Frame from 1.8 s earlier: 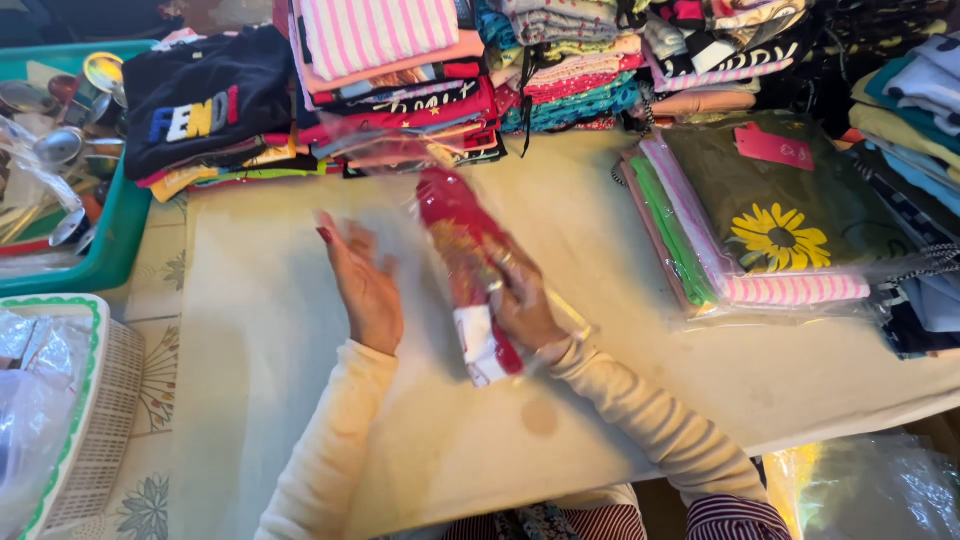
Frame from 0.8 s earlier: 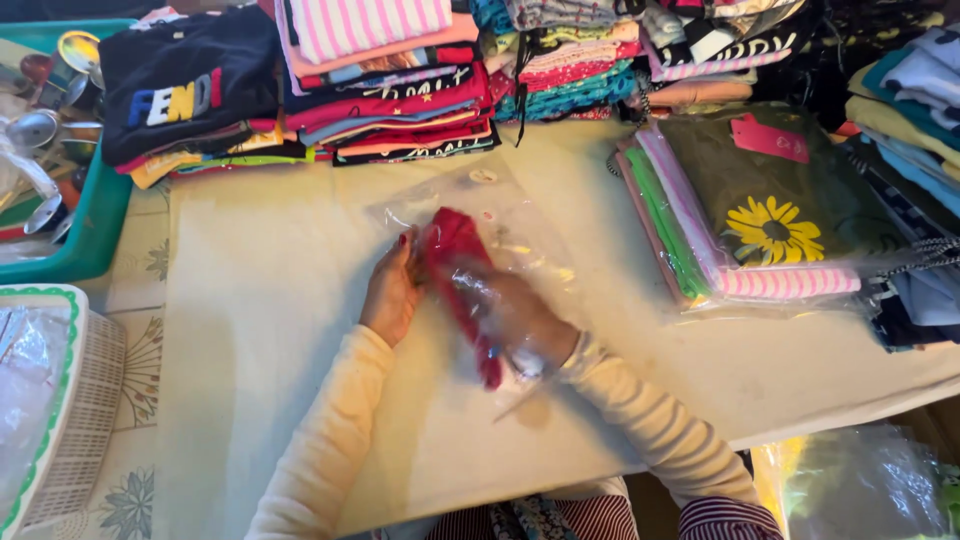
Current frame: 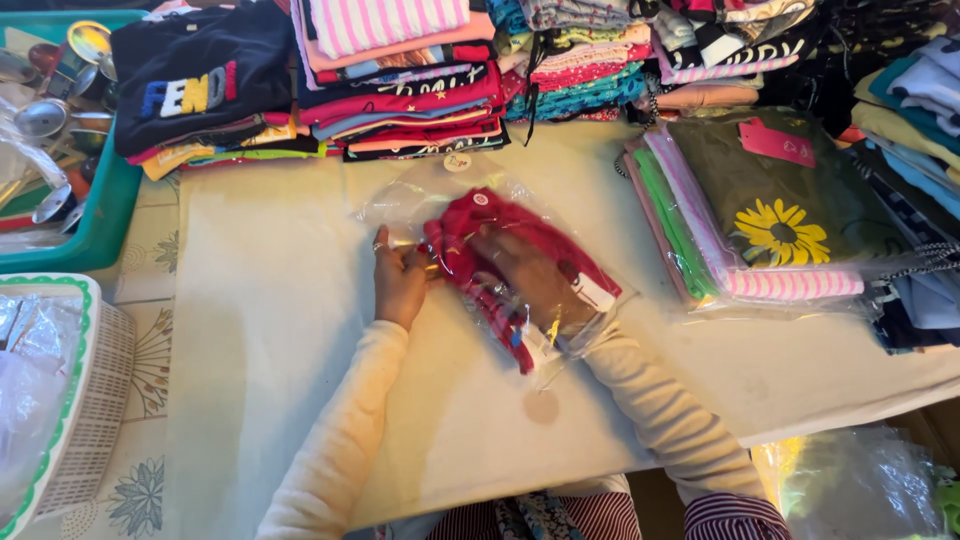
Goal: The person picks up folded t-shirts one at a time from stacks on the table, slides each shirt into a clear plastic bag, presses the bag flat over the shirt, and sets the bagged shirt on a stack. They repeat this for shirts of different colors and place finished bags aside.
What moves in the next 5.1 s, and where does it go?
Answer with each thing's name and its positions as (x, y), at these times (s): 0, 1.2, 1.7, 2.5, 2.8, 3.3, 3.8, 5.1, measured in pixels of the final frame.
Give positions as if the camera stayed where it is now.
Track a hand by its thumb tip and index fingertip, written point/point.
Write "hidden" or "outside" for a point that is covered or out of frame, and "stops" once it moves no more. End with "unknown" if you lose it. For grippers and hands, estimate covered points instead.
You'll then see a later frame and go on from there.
red printed t-shirt: (510, 273) (472, 272) (456, 269) (429, 263) (416, 265) (451, 252) (456, 246) (452, 257)
clear plastic bag: (492, 262) (458, 263) (437, 264) (426, 263) (422, 272) (461, 270) (471, 268) (468, 283)
left hand: (419, 251)/(385, 228) (558, 342)/(576, 300) (563, 341)/(569, 305) (561, 344)/(569, 311) (557, 338)/(561, 306) (576, 363)/(595, 331) (587, 363)/(589, 332) (452, 264)/(403, 222)
right hand: (480, 282)/(473, 237) (443, 270)/(471, 208) (404, 313)/(394, 255) (397, 304)/(389, 234) (389, 294)/(383, 242) (410, 253)/(414, 192) (415, 279)/(395, 225) (458, 343)/(461, 278)

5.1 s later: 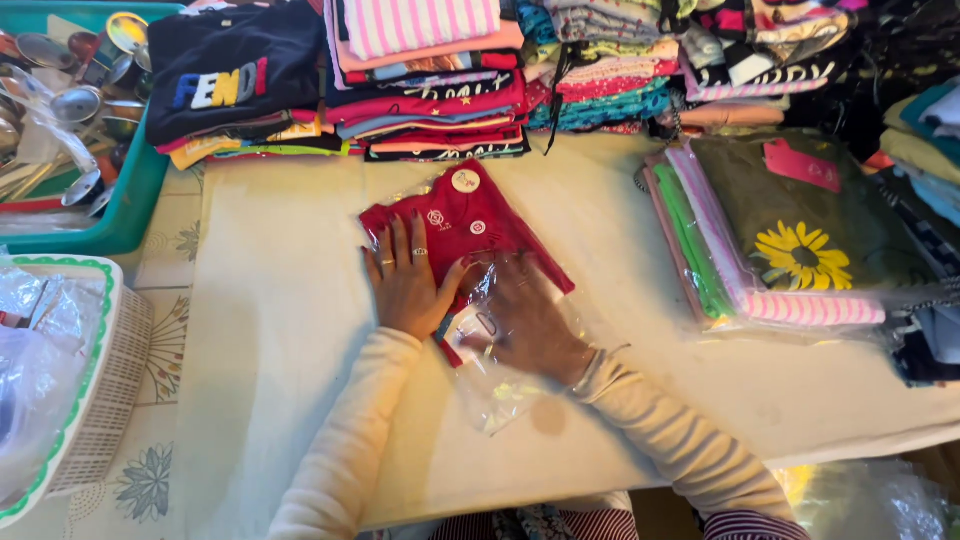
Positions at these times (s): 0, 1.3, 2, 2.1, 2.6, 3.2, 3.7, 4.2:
red printed t-shirt: (465, 258) (466, 252) (467, 273) (469, 272) (511, 280) (521, 344) (522, 345) (515, 328)
clear plastic bag: (480, 285) (480, 274) (482, 301) (487, 302) (516, 288) (519, 324) stops
left hand: (464, 265)/(419, 221) (584, 397)/(609, 314) (478, 437)/(493, 335) (464, 434)/(480, 345) (475, 330)/(494, 311) (433, 233)/(431, 227) (444, 238)/(444, 241) (429, 234)/(432, 230)
right hand: (467, 343)/(473, 279) (409, 252)/(411, 194) (662, 322)/(636, 312) (618, 278)/(606, 267) (628, 275)/(593, 249) (578, 234)/(568, 230) (573, 229)/(563, 230) (591, 227)/(584, 227)

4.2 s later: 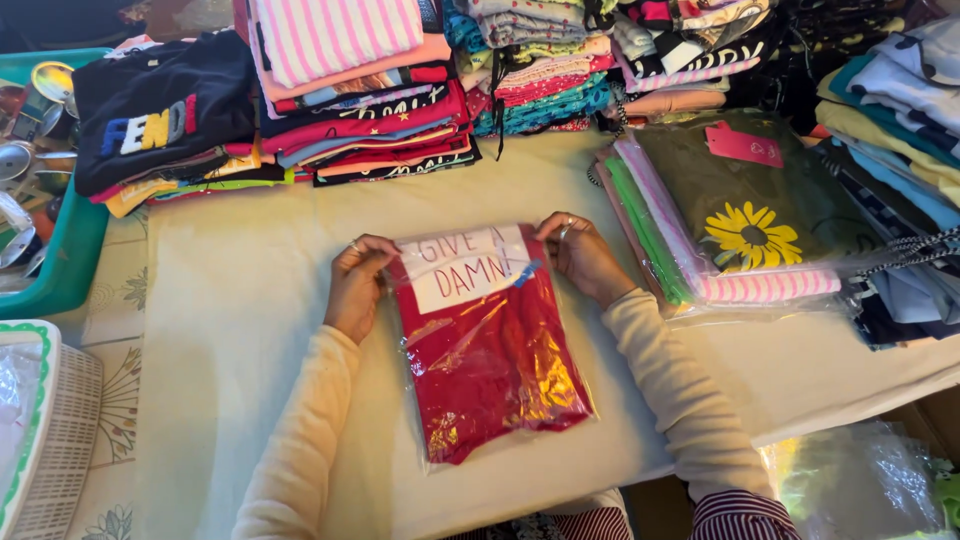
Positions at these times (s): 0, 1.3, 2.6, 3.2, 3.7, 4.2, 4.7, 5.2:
red printed t-shirt: (487, 339) (462, 282) (744, 192) (757, 182) stops
clear plastic bag: (487, 339) (462, 282) (744, 192) (757, 182) stops
clear plastic bag: hidden hidden hidden (868, 485) (832, 485) outside (663, 373) (429, 240)
left hand: (389, 256)/(391, 252) (437, 388)/(439, 376) (727, 267)/(674, 197) (625, 306)/(604, 241) (514, 317)/(495, 263) (523, 311)/(498, 254) (540, 391)/(556, 278) (458, 269)/(422, 189)
right hand: (550, 229)/(543, 230) (574, 341)/(554, 316) (850, 286)/(814, 237) (918, 439)/(955, 435) (929, 523)/outside outside (958, 434)/(918, 412) (485, 274)/(477, 275)

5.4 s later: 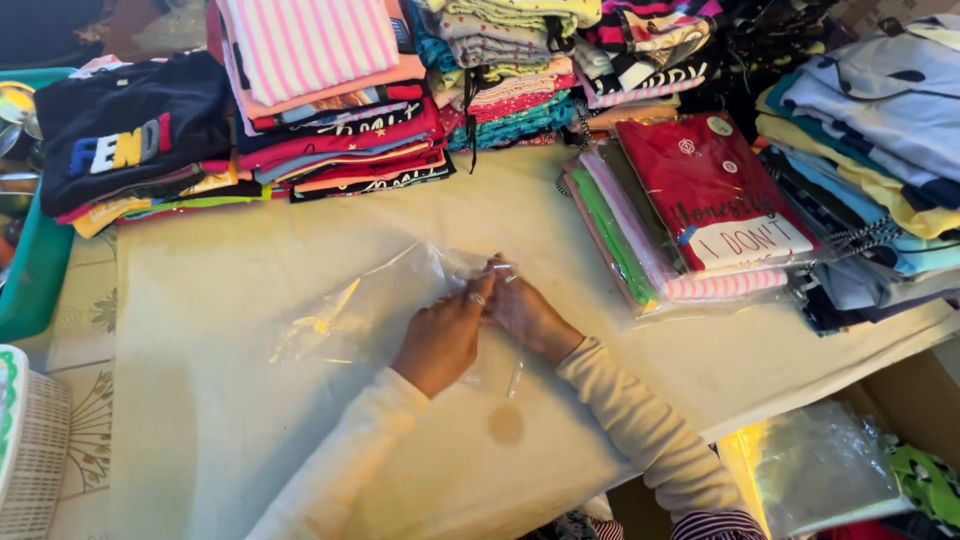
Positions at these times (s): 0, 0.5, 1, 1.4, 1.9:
clear plastic bag: (405, 322) (431, 314) (413, 305) (354, 345) (364, 339)
left hand: (477, 322)/(485, 261) (364, 280)/(370, 223) (434, 270)/(389, 204) (152, 339)/(115, 211) (495, 332)/(480, 270)
right hand: (494, 262)/(462, 272) (535, 264)/(525, 265) (511, 273)/(508, 273) (495, 349)/(481, 346) (529, 390)/(509, 367)

